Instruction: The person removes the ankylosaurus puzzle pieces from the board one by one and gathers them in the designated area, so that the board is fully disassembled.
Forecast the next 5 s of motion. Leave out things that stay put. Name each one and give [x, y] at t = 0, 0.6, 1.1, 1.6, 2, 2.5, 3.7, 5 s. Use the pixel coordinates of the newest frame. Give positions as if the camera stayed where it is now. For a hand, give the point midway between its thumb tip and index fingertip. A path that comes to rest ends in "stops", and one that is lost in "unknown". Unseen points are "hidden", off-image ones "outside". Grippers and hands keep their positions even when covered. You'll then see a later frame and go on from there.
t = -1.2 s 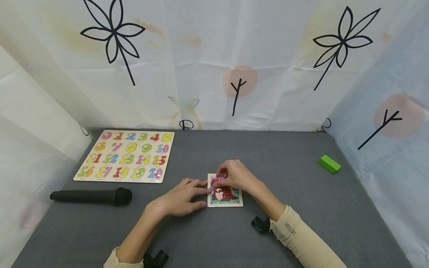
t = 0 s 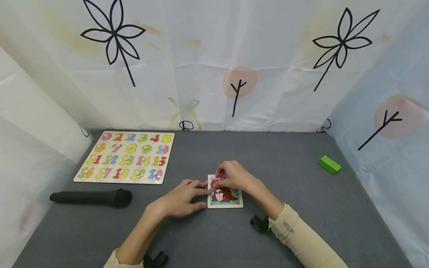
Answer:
pink and red corner puzzle piece: [215, 181] [216, 180] [217, 181] [216, 180] [221, 177] [243, 169] [254, 167] [254, 166]
right hand: [214, 184] [214, 184] [212, 182] [212, 179] [219, 174] [240, 167] [253, 165] [217, 183]

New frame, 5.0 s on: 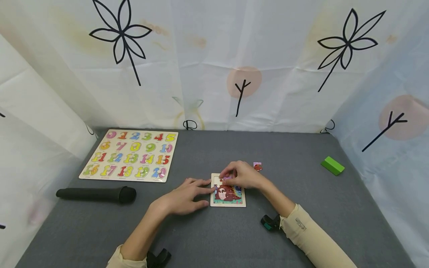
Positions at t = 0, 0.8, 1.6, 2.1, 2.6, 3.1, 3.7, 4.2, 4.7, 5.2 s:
purple and red edge puzzle piece: [227, 179] [227, 178] [228, 179] [228, 179] [228, 180] [227, 180] [228, 180] [233, 174] [256, 169] [268, 167]
left hand: [211, 198] [210, 198] [212, 197] [221, 202] stops
right hand: [220, 182] [220, 182] [221, 183] [222, 181] [222, 182] [223, 181] [223, 182] [229, 175] [254, 169] [267, 165]

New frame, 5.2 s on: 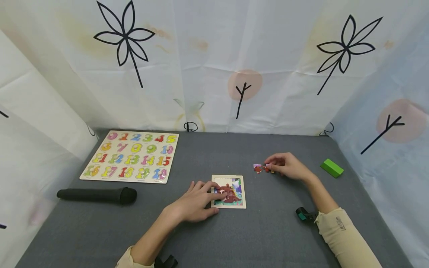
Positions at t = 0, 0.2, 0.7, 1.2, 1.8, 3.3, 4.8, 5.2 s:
purple and white corner puzzle piece: [237, 183] [237, 183] [237, 183] [237, 183] [237, 183] [236, 181] [284, 168] [285, 171]
right hand: [267, 167] [266, 167] [265, 168] [259, 169] [238, 181] [232, 183] [281, 166] [283, 169]

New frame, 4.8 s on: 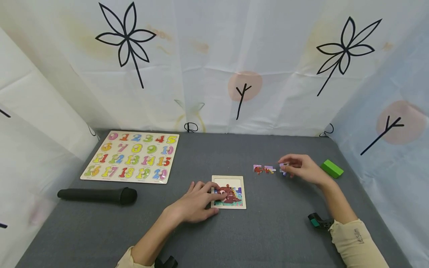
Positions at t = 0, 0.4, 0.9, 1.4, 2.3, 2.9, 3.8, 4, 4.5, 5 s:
left hand: [221, 205] [221, 204] [221, 205] [221, 205] [219, 204] [215, 212] stops
right hand: [281, 167] [283, 170] [279, 169] [279, 169] [269, 170] [243, 178] [215, 189] stops

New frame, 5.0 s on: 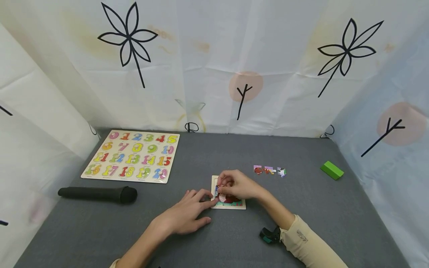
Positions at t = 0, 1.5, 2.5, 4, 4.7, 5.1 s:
blue and red puzzle piece with dinosaur face: [221, 191] [259, 180] [258, 180] [262, 180] stops
right hand: [217, 190] [258, 179] [256, 180] [226, 191] stops

